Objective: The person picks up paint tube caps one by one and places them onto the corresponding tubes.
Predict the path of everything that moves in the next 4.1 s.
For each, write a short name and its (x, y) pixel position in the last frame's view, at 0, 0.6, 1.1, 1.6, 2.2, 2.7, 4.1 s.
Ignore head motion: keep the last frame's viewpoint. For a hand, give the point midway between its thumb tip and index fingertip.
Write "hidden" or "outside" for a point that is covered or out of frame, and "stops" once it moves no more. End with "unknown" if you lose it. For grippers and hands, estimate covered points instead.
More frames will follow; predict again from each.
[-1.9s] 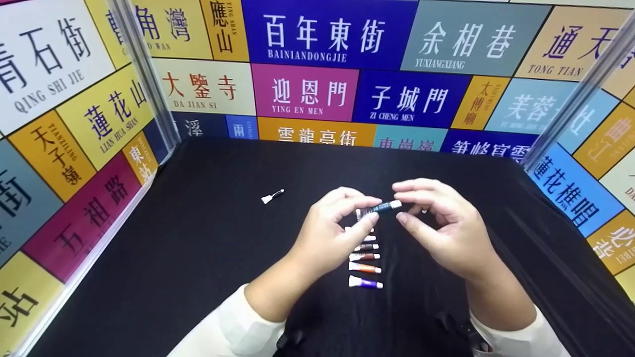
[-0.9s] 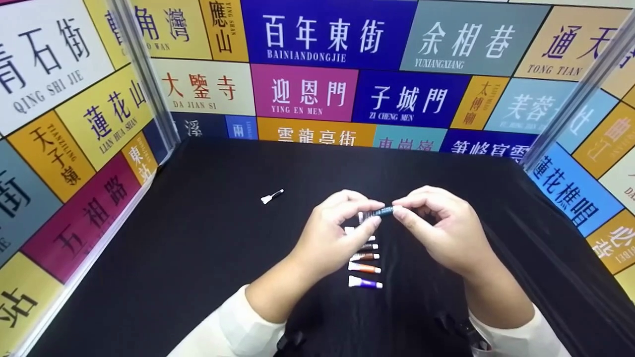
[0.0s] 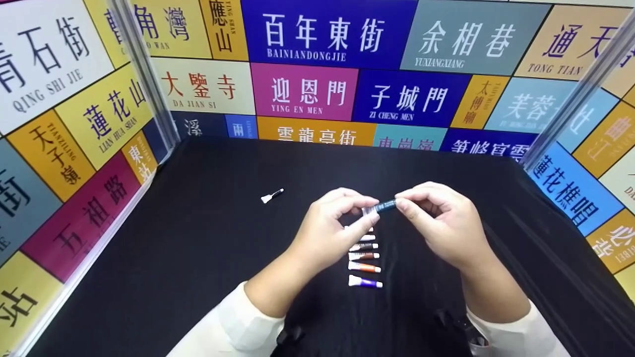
teal paint tube: (382, 207) (361, 196) (352, 197) (357, 208) (356, 216) stops
small white tube cap: hidden (375, 190) (365, 193) (368, 207) (366, 215) stops
small white tube cap: hidden hidden (424, 210) (424, 210) (424, 210) (425, 208) (408, 202)
left hand: (382, 206) (361, 195) (354, 197) (358, 204) (357, 212) (356, 214) (323, 191)
right hand: (402, 199) (413, 186) (419, 172) (420, 177) (428, 193) (427, 204) (411, 197)

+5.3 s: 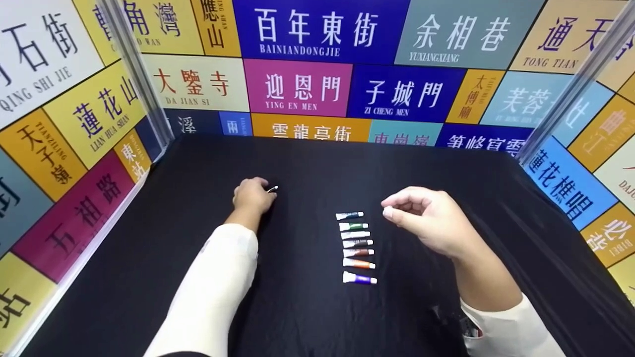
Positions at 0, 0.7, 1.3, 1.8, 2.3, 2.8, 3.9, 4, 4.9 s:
black paint tube: (270, 190) (270, 190) (265, 179) (284, 168) (306, 170) (316, 174) (352, 209) (354, 213) (361, 224)
small white tube cap: (388, 210) (387, 210) (387, 215) (384, 227) (383, 229) (383, 231) (389, 241) (390, 239) (386, 221)
left hand: (278, 185) (276, 190) (272, 178) (292, 167) (312, 168) (321, 173) (357, 206) (360, 210) (368, 220)
right hand: (391, 206) (391, 206) (389, 212) (386, 224) (386, 227) (386, 229) (393, 239) (393, 237) (390, 219)

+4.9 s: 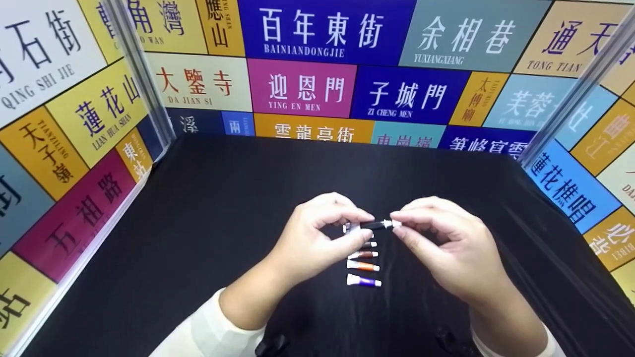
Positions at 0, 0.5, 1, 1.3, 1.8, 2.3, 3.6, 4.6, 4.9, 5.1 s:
small white tube cap: (396, 224) (392, 227) (392, 230) (391, 231) (390, 220) (388, 222) (389, 220) (387, 218) (384, 217) (383, 214)
right hand: (398, 222) (396, 225) (399, 229) (401, 228) (400, 217) (395, 219) (394, 218) (393, 216) (395, 214) (395, 208)

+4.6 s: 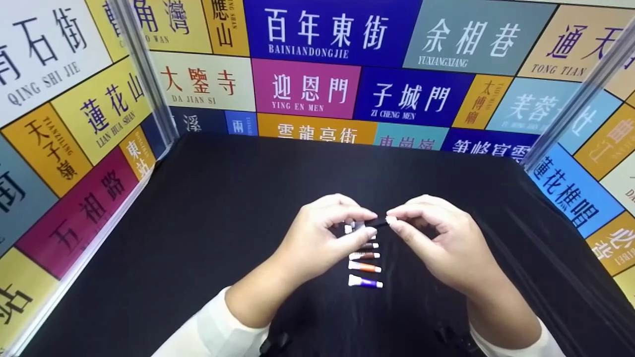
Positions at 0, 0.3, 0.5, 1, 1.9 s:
black paint tube: (372, 224) (370, 221) (369, 220) (365, 208) (356, 198)
small white tube cap: (391, 219) (387, 218) (386, 216) (377, 207) (366, 196)
left hand: (379, 219) (377, 216) (376, 214) (371, 203) (358, 195)
right hand: (396, 217) (399, 215) (398, 210) (383, 201) (387, 185)

